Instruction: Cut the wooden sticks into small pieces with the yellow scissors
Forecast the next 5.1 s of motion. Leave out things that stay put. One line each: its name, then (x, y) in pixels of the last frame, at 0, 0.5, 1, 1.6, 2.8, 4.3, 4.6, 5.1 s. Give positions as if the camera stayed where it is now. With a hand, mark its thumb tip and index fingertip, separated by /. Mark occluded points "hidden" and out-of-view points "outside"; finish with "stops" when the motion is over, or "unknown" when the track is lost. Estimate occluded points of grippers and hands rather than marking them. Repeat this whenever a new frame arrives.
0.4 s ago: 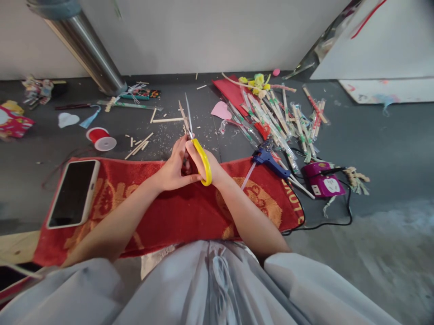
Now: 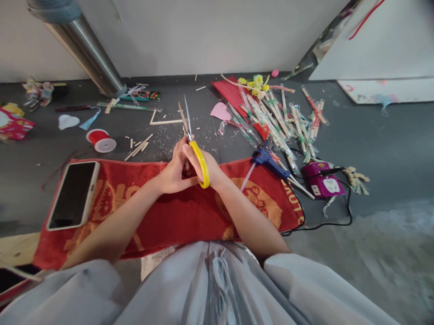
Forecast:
thin wooden stick: (167, 122) (162, 128) (161, 131) (173, 123) (173, 138) (171, 122) stops
left hand: (201, 181)/(193, 139) (190, 170)/(193, 141) (191, 175)/(198, 145) (184, 156)/(185, 142) (168, 146)/(175, 146) (200, 174)/(197, 143) (202, 182)/(199, 144) (202, 181)/(197, 144)
right hand: (182, 145)/(185, 164) (175, 151)/(185, 160) (176, 153)/(185, 160) (185, 146)/(199, 150) (183, 157)/(200, 150) (186, 144)/(186, 165) (183, 146)/(189, 165) (182, 147)/(188, 166)

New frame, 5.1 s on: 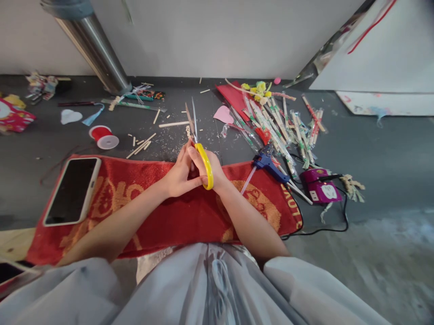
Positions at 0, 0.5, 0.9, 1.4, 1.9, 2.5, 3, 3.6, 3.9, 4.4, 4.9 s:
yellow-handled scissors: (198, 146) (196, 146) (201, 143) (191, 152) (192, 153) (193, 152) (193, 153) (192, 153) (192, 154) (206, 142) (204, 144)
thin wooden stick: (174, 124) (173, 125) (182, 125) (174, 139) (174, 141) (174, 142) (175, 142) (176, 142) (175, 141) (185, 123) (183, 123)
left hand: (204, 181)/(201, 145) (204, 182)/(202, 147) (192, 163)/(195, 152) (173, 143)/(175, 144) (173, 144)/(175, 152) (177, 141)/(182, 147) (178, 143)/(177, 155) (176, 146)/(181, 148) (175, 145)/(179, 150) (192, 162)/(189, 147) (205, 176)/(200, 144)
right hand: (187, 147)/(190, 166) (186, 147)/(191, 165) (194, 147)/(206, 150) (187, 156)/(202, 153) (185, 159)/(202, 152) (185, 159)/(200, 147) (185, 158)/(201, 150) (186, 156)/(201, 150) (184, 158)/(201, 151) (194, 143)/(199, 158) (192, 141)/(195, 164)

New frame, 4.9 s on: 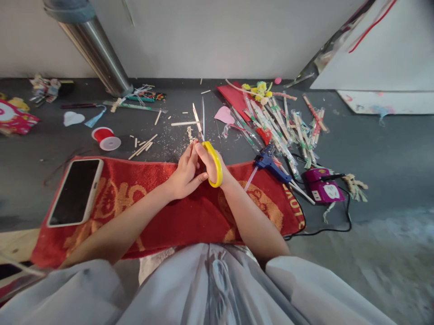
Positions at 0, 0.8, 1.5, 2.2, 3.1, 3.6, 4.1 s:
yellow-handled scissors: (205, 144) (205, 143) (202, 149) (202, 150) (202, 150) (200, 151) (207, 144)
thin wooden stick: (185, 124) (187, 130) (181, 139) (182, 141) (181, 138) (180, 138) (185, 121)
left hand: (206, 177)/(202, 145) (174, 150)/(177, 147) (179, 145)/(180, 138) (178, 149)/(184, 145) (172, 149)/(181, 145) (175, 142)/(180, 147) (202, 169)/(197, 140)
right hand: (194, 142)/(197, 164) (197, 145)/(210, 148) (195, 153)/(206, 150) (190, 157)/(204, 149) (191, 154)/(204, 151) (190, 155)/(204, 156) (195, 141)/(198, 163)

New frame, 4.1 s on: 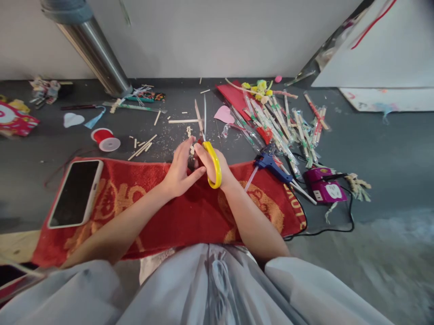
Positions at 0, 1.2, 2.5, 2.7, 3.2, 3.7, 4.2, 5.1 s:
yellow-handled scissors: (206, 144) (189, 157) (188, 156) (187, 156) (189, 153) (193, 154) stops
thin wooden stick: (184, 121) (168, 136) (164, 137) (163, 136) (168, 143) (172, 145) stops
left hand: (202, 170)/(196, 140) (173, 147)/(175, 139) (169, 146)/(173, 143) (169, 145)/(172, 144) (173, 143)/(178, 146) (179, 145)/(179, 155) (175, 148)/(181, 152) (177, 144)/(182, 153)
right hand: (194, 142)/(197, 163) (185, 159)/(198, 158) (180, 161)/(198, 159) (179, 161)/(197, 159) (179, 159)/(197, 151) (183, 161)/(201, 150) (184, 160)/(201, 152) (181, 166)/(198, 149)

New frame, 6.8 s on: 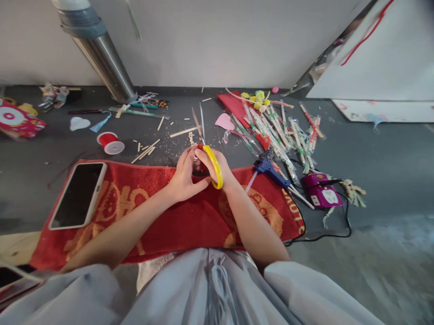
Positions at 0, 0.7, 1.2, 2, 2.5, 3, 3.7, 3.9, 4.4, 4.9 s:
yellow-handled scissors: (205, 146) (204, 150) (204, 149) (194, 159) (195, 160) (197, 160) (205, 149) (205, 149) stops
thin wooden stick: (184, 132) (184, 132) (184, 131) (175, 144) (172, 144) (174, 143) (156, 143) (156, 143) (156, 143) hidden
left hand: (209, 179)/(201, 148) (212, 187)/(201, 147) (211, 186)/(203, 149) (177, 150)/(179, 154) (174, 150)/(178, 154) (168, 150)/(176, 151) (178, 150)/(170, 160) (178, 151)/(170, 161) (182, 153)/(172, 161) (170, 150)/(175, 146)
right hand: (195, 149)/(195, 161) (193, 150)/(194, 166) (194, 149)/(197, 165) (192, 162)/(204, 160) (189, 162)/(203, 159) (189, 166)/(206, 161) (198, 151)/(210, 157) (198, 151)/(211, 157) (197, 152)/(211, 157) (195, 154)/(210, 158)

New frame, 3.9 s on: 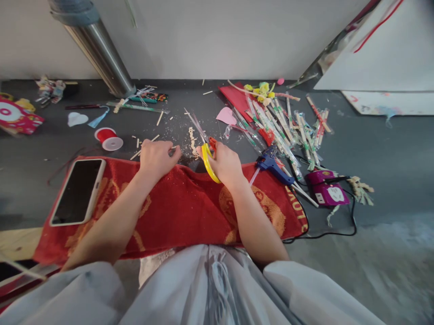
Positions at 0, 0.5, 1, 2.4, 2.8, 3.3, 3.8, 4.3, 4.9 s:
yellow-handled scissors: (205, 145) (204, 145) (202, 147) (193, 155) (193, 155) (193, 155) (205, 144) stops
thin wooden stick: (155, 139) (155, 139) hidden (177, 144) (178, 144) (178, 143) (189, 126) stops
left hand: (178, 147)/(169, 158) (181, 150)/(172, 158) (169, 146)/(174, 142) (178, 147)/(176, 158) (177, 147)/(177, 157) (180, 146)/(179, 156) (180, 147)/(167, 125) (208, 176)/(208, 148) (186, 158)/(192, 144)
right hand: (197, 147)/(211, 154) (197, 148)/(211, 154) (195, 151)/(210, 154) (190, 160)/(203, 152) (187, 161)/(202, 155) (187, 161)/(201, 153) (194, 147)/(205, 157) (199, 141)/(200, 163) (196, 144)/(203, 157)

